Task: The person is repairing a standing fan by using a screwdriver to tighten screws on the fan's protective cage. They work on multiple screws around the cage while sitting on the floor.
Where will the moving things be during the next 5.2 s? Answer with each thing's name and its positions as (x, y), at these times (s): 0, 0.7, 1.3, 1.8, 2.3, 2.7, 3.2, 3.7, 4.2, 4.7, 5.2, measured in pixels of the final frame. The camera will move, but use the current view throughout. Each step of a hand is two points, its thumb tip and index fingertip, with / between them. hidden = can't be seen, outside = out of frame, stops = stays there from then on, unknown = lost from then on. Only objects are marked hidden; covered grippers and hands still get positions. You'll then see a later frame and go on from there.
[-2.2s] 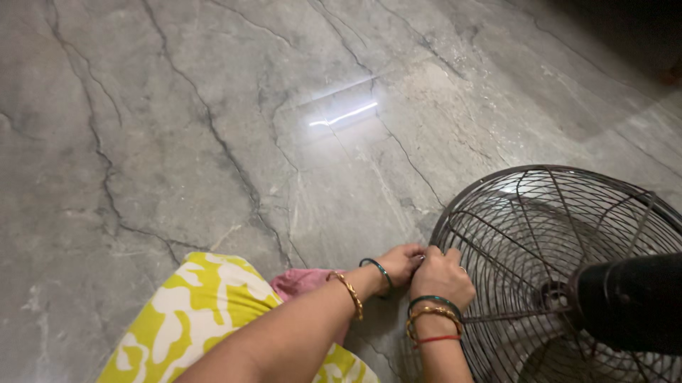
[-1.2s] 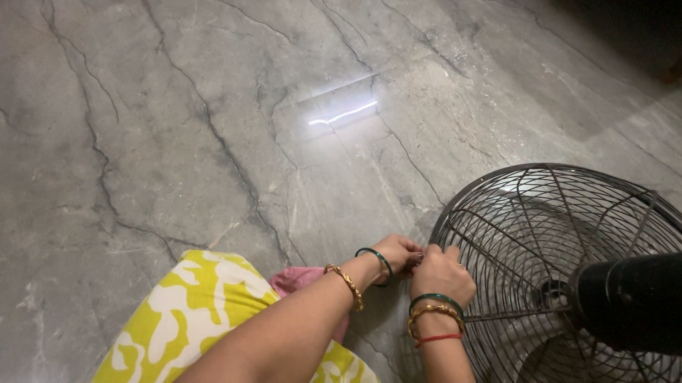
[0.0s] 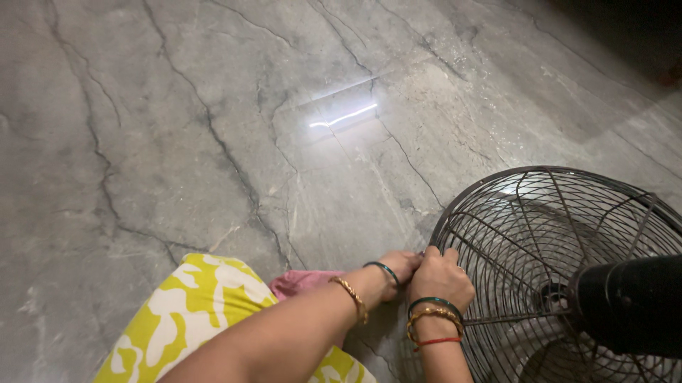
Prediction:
left hand: (427, 259)/(432, 264) (427, 264)/(436, 259) (425, 256)/(431, 260) (425, 263)/(433, 259) (430, 251)/(434, 248) (425, 247)/(432, 249) (428, 252)/(433, 247) (426, 245)/(434, 251) (430, 243)/(438, 252) (427, 252)/(435, 247) (423, 249)/(428, 254)
right hand: (431, 259)/(432, 263) (431, 258)/(432, 262) (431, 259)/(432, 261) (433, 255)/(433, 259) (437, 251)/(436, 256) (434, 249)/(435, 253) (438, 247)/(438, 251) (437, 247)/(437, 251) (436, 246)/(437, 253) (437, 248)/(437, 251) (431, 254)/(437, 250)

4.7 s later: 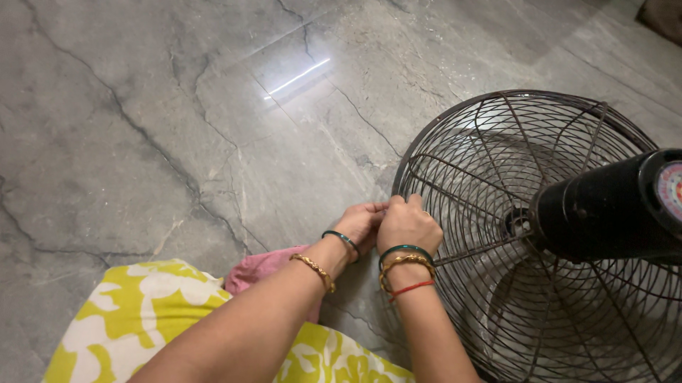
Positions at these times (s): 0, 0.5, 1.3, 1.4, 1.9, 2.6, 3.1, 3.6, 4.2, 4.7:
right hand: (397, 208)/(398, 211) (392, 216)/(397, 211) (394, 209)/(398, 213) (393, 210)/(396, 211) (395, 210)/(397, 213) (422, 200)/(417, 196) (394, 210)/(401, 209) stops

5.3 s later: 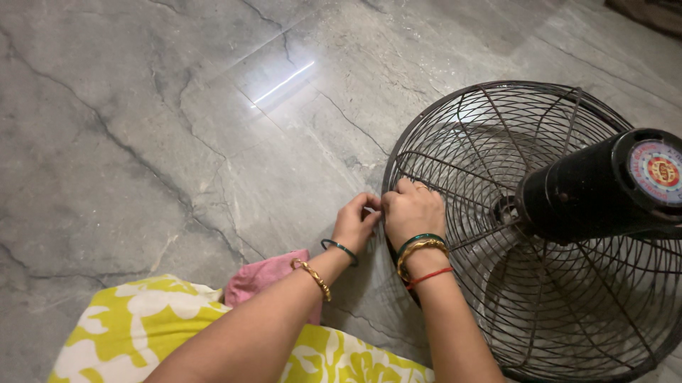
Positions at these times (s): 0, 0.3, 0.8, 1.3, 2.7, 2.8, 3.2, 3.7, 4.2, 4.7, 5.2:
small metal bolt with nut: hidden hidden hidden hidden hidden hidden hidden (376, 177) (411, 177) stops
left hand: (379, 214)/(379, 208) (378, 209)/(383, 206) (379, 211)/(383, 208) (377, 212)/(380, 207) (379, 212)/(384, 211) (377, 214)/(384, 208) (372, 201)/(377, 206) (371, 170)/(375, 164) (402, 173)/(410, 159) (399, 174)/(408, 156) (401, 170)/(398, 162)
right hand: (388, 206)/(387, 209) (387, 206)/(388, 209) (386, 206)/(387, 209) (384, 207)/(386, 207) (385, 204)/(385, 207) (386, 206)/(385, 207) (387, 208)/(387, 209) (402, 185)/(404, 183) (423, 174)/(421, 175) (420, 178)/(418, 177) (417, 177)/(415, 175)

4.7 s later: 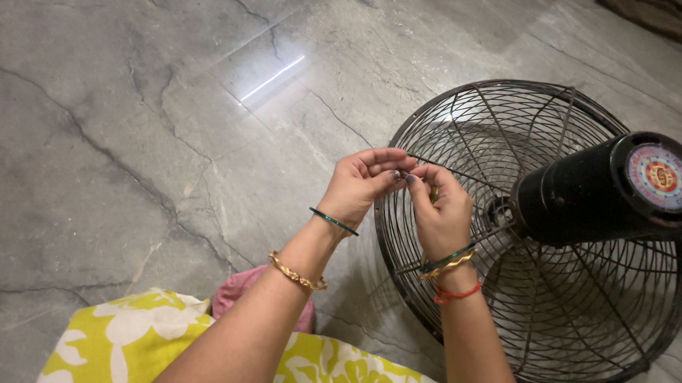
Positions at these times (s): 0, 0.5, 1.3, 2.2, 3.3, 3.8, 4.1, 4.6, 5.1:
yellow-handled screwdriver: (434, 195) (433, 194) hidden hidden (406, 259) stops
left hand: (393, 172)/(402, 154) (395, 168)/(392, 159) (397, 167)/(397, 160) (396, 165)/(397, 160) (399, 172)/(402, 163) (405, 172)/(407, 160) (408, 175)/(415, 165) (406, 174)/(410, 173) (407, 172)/(407, 170)
right hand: (415, 177)/(412, 175) (412, 176)/(410, 174) (417, 178)/(421, 174) (418, 177)/(422, 174) (427, 174)/(408, 187) (427, 175)/(411, 184) (427, 174)/(412, 187) (425, 173)/(410, 185) (423, 171)/(407, 191)

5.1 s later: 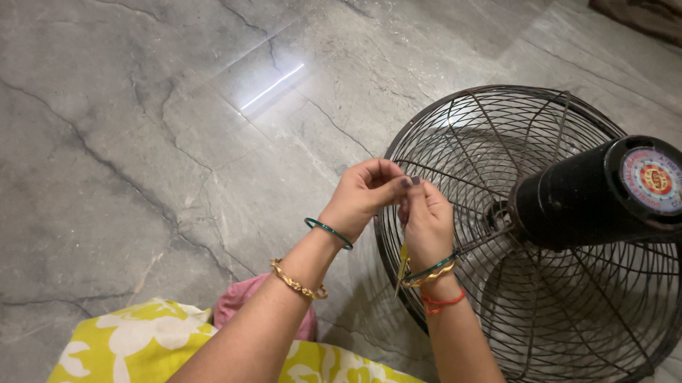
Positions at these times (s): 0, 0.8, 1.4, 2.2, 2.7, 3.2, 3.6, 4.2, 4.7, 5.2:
right hand: (418, 178)/(404, 198) (417, 180)/(402, 195) (419, 181)/(402, 194) (418, 180)/(399, 191) (416, 181)/(398, 192) (403, 184)/(392, 188) (407, 185)/(398, 186) (415, 183)/(403, 183) stops

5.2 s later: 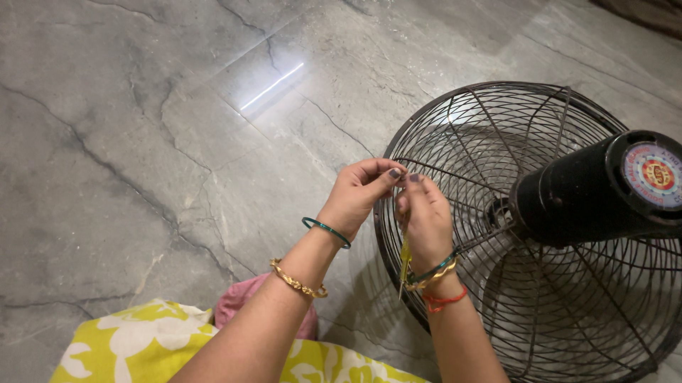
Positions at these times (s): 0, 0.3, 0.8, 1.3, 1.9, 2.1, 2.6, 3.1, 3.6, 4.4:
yellow-handled screwdriver: (405, 259) (403, 259) (406, 259) (403, 260) outside outside outside outside hidden hidden
small metal bolt with nut: (406, 176) (408, 176) (405, 174) (436, 176) outside outside outside outside outside outside
left hand: (395, 172)/(403, 171) (393, 172)/(400, 171) (397, 170)/(404, 170) (377, 160)/(384, 156) (406, 217)/(412, 218) (521, 275)/(527, 277) outside (542, 227)/(544, 225) (439, 221)/(439, 212) (486, 266)/(490, 242)
right hand: (415, 178)/(401, 184) (418, 177)/(400, 184) (407, 180)/(399, 180) (411, 176)/(403, 172) outside outside outside outside outside/(573, 294) (616, 254)/(634, 244)

